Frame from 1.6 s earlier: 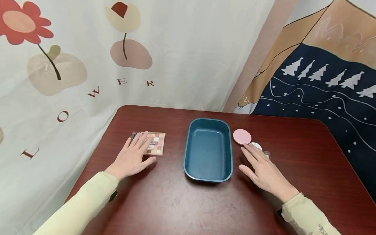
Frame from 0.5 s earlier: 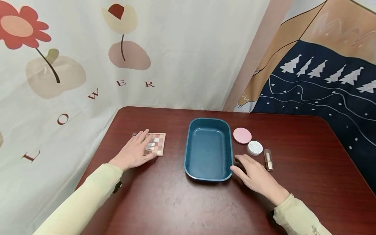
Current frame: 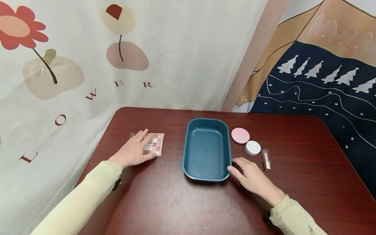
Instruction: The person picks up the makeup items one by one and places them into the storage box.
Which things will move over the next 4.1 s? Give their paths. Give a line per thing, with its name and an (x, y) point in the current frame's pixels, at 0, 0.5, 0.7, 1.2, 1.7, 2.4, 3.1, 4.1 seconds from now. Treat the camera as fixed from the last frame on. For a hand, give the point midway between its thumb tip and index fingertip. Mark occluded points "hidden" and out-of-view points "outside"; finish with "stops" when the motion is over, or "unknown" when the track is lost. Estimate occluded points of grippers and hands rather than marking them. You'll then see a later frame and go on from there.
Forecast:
square eyeshadow palette: (152, 144) (152, 144) (152, 144) (152, 144) (152, 144) (154, 144) (162, 141) (171, 137)
left hand: (148, 144) (148, 146) (148, 146) (147, 145) (147, 145) (150, 146) (158, 142) (167, 138)
right hand: (224, 165) (226, 172) stops

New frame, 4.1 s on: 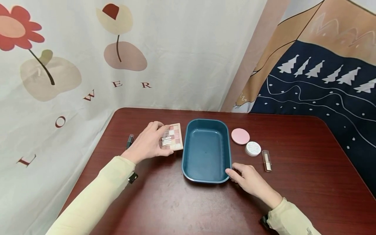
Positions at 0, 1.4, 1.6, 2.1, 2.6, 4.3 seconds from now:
square eyeshadow palette: (170, 138) (199, 138) (200, 139) (204, 139) (205, 141) (203, 143)
left hand: (166, 140) (194, 140) (197, 140) (200, 141) (202, 142) (202, 144)

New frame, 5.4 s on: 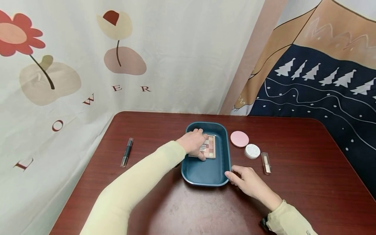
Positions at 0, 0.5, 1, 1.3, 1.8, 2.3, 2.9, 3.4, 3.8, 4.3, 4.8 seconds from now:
left hand: (202, 149) (202, 148) (202, 147) (202, 146) (197, 147) (188, 149) (170, 145) (159, 143) (150, 142) (140, 142) (131, 142)

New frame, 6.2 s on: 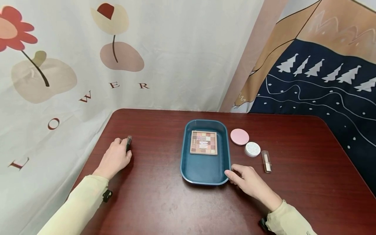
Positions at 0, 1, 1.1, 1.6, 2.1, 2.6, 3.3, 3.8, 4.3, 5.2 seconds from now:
black makeup stick with clear caps: (126, 150) (125, 150) (125, 150) (128, 149) (132, 148) (139, 147) (149, 146) (158, 145) (168, 145) (183, 146)
left hand: (122, 146) (119, 147) (119, 147) (122, 145) (127, 144) (134, 142) (144, 142) (154, 141) (166, 139) (181, 138)

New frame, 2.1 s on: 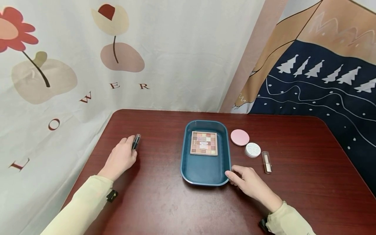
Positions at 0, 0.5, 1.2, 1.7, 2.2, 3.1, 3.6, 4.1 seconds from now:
black makeup stick with clear caps: (133, 149) (139, 148) (149, 146) (158, 146) (169, 145) (183, 147) (190, 149) (191, 154)
left hand: (128, 144) (134, 143) (145, 142) (155, 141) (166, 139) (182, 138) (188, 140) (191, 146)

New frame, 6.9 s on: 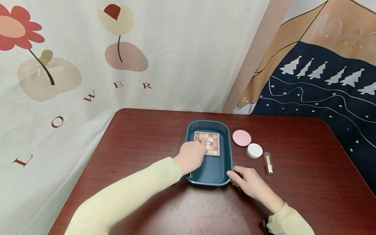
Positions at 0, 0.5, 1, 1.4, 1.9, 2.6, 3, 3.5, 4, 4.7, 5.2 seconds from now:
left hand: (197, 149) (199, 154) (196, 159) (191, 162) (186, 162) (181, 169) (180, 174) stops
right hand: (226, 178) (226, 178) (225, 178) (226, 177) (226, 177) (226, 178) (226, 178) (227, 177) (234, 167) (251, 154) (254, 151)

